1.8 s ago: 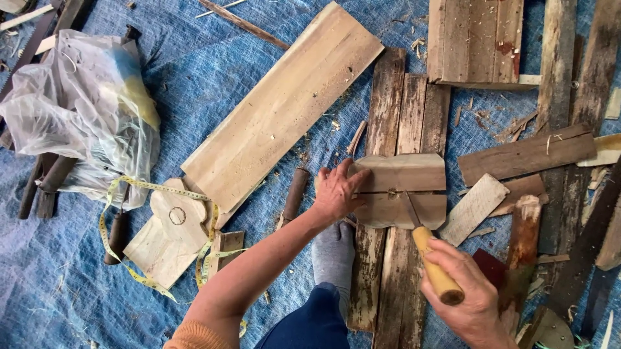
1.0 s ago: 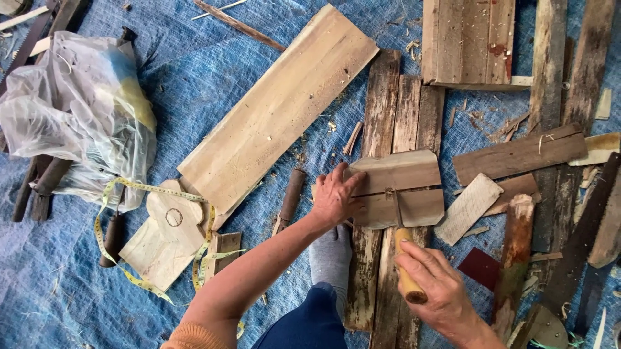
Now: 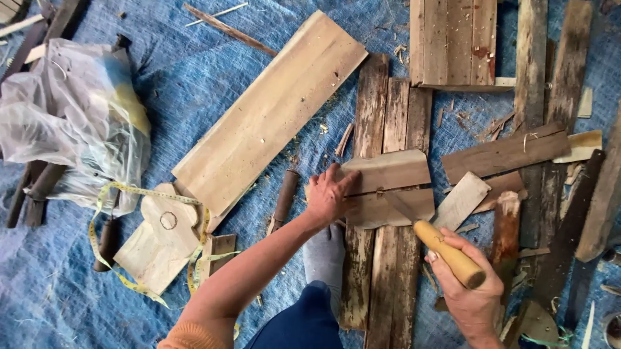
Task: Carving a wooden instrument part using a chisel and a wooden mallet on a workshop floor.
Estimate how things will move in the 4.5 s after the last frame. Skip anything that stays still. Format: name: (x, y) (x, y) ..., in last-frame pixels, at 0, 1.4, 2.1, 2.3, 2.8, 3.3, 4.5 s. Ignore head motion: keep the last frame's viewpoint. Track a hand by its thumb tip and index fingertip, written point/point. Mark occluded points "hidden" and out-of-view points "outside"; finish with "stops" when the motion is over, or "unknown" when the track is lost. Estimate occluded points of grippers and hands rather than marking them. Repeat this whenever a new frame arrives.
chisel with yellow wooden handle: (434, 238) (431, 198) (443, 196) (441, 202) (436, 200) (407, 206) (474, 263)
guitar-shaped wooden piece with centre seam: (380, 190) (379, 192) (379, 189) (379, 189) (380, 187) (358, 206) (405, 221)
left hand: (354, 209)/(359, 169) (353, 205)/(357, 171) (352, 204)/(359, 168) (351, 206)/(358, 167) (345, 184)/(354, 165) (352, 220)/(359, 192) (305, 307)/(310, 282)
right hand: (434, 261)/(443, 243) (434, 198)/(443, 188) (451, 199)/(454, 187) (448, 202)/(452, 193) (429, 205)/(436, 214) (412, 204)/(419, 198) (500, 267)/(508, 261)

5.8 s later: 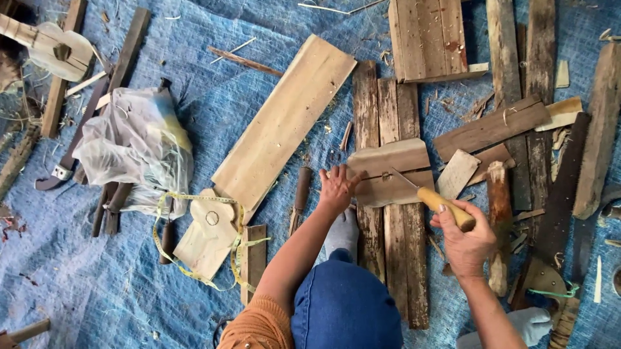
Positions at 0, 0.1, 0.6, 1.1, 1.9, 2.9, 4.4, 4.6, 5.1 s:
chisel with yellow wooden handle: (433, 200) (430, 202) (428, 196) (427, 191) (417, 203) (419, 203) (417, 195) (420, 187) (446, 216)
left hand: (352, 187)/(361, 174) (351, 186)/(361, 175) (348, 185)/(363, 176) (347, 182)/(363, 173) (348, 185)/(367, 172) (430, 220)/(437, 212) (433, 209)/(435, 200) (419, 204)/(424, 179) (344, 195)/(360, 163)
right hand: (442, 208)/(454, 202) (436, 211)/(449, 203) (434, 206)/(447, 193) (429, 202)/(439, 187) (421, 220)/(429, 204) (431, 227)/(438, 213) (421, 205)/(430, 191) (409, 193)/(428, 179) (455, 226)/(472, 216)

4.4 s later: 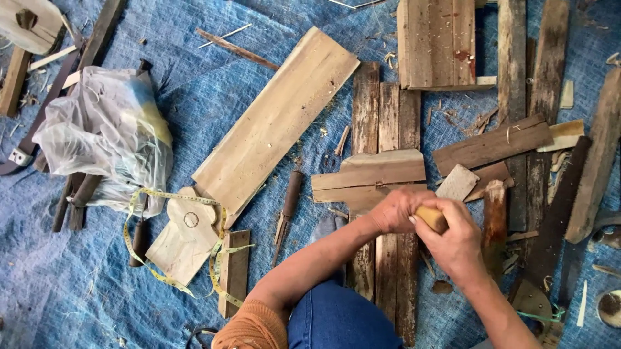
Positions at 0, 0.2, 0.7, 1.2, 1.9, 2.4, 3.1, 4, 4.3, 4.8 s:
chisel with yellow wooden handle: (412, 207) (416, 200) (444, 233) (490, 229) (490, 230) (492, 232) (472, 235) (431, 213) (433, 204) (435, 211)
guitar-shaped wooden piece with centre seam: (376, 183) (376, 183) (377, 185) (385, 185) (370, 168) (373, 158) (382, 184) stops
left hand: (427, 222)/(430, 213) (413, 216)/(420, 190) (332, 200)/(351, 167) (351, 212)/(358, 191) (341, 205)/(335, 186) (338, 199)/(341, 182) (339, 210)/(355, 174) (343, 200)/(349, 169) (343, 201)/(350, 169) (358, 206)/(363, 165)
right hand: (417, 220)/(428, 206) (405, 206)/(426, 193) (453, 244)/(471, 235) (507, 245)/(527, 240) (513, 249)/(537, 245) (513, 249)/(535, 246) (485, 252)/(508, 240) (443, 226)/(458, 215) (447, 213)/(461, 205) (442, 213)/(464, 212)

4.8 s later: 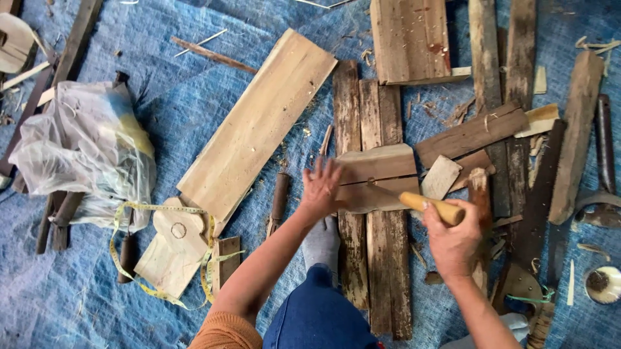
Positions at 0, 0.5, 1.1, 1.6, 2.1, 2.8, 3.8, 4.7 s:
chisel with yellow wooden handle: (419, 203) (414, 210) (416, 198) (408, 186) (416, 191) (406, 191) (401, 197) (404, 216)
guitar-shaped wooden piece with centre seam: (371, 180) (363, 176) stops
wooden log mallet: (479, 231) (479, 231) (484, 231) (467, 239) (471, 236) (532, 307) (491, 231) (455, 228)
left hand: (346, 205)/(348, 164) (419, 224)/(427, 214) (433, 210)/(432, 200) (424, 200)/(425, 186) (428, 206)/(425, 195) (428, 203)/(424, 187) (418, 208)/(416, 200) (349, 202)/(339, 162)
right hand: (425, 205)/(447, 202) (418, 235)/(442, 218) (466, 241)/(496, 237) (445, 260)/(463, 250) (480, 263)/(486, 267) (472, 282)/(464, 276) (470, 231)/(489, 246) (420, 240)/(426, 218)

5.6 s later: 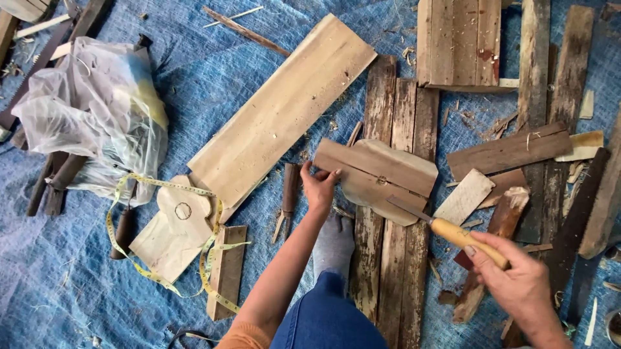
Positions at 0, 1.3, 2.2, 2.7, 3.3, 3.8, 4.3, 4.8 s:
chisel with yellow wooden handle: (449, 231) (450, 197) (432, 192) (430, 192) (415, 192) (423, 211) (427, 200) (428, 202)
wooden log mallet: (491, 252) (491, 252) (491, 252) (491, 252) (491, 252) (485, 240) (550, 224) (526, 248)
left hand: (338, 173)/(311, 162) (353, 162)/(329, 135) (349, 164)/(325, 138) (358, 168)/(339, 136) (439, 211)/(439, 193) (432, 219)/(431, 212) (440, 211)/(440, 202) (440, 212)/(440, 203)
right hand: (475, 260)/(475, 235) (477, 210)/(471, 191) (448, 192)/(457, 188) (439, 200)/(445, 186) (463, 204)/(466, 168) (468, 234)/(501, 233) (504, 252)/(538, 226) (492, 277)/(500, 254)

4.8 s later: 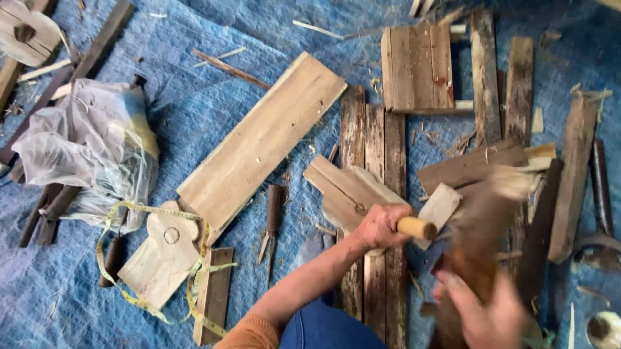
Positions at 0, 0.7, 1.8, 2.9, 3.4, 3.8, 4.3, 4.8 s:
chisel with yellow wooden handle: (399, 222) (399, 219) (399, 231) (397, 236) (400, 241) (422, 239) (437, 234) (413, 220)
guitar-shaped wooden piece with centre seam: (357, 202) (357, 202) (357, 202) (357, 202) (358, 203) (362, 198) (368, 193) (369, 190)
wooden log mallet: (480, 257) (521, 333) (562, 302) (429, 226) stops
left hand: (410, 230)/(410, 222) (411, 231)/(409, 223) (414, 234)/(411, 228) (412, 245)/(408, 230) (335, 171)/(335, 146) (325, 177)/(311, 171) (344, 229)/(323, 188) (335, 227)/(322, 192)
right hand: (456, 287)/(463, 266) (546, 292)/(518, 293) (523, 295)/(512, 291) (441, 235)/(435, 223) (415, 267)/(419, 247) (446, 262)/(444, 248) (456, 253)/(461, 236) (430, 234)/(432, 221)

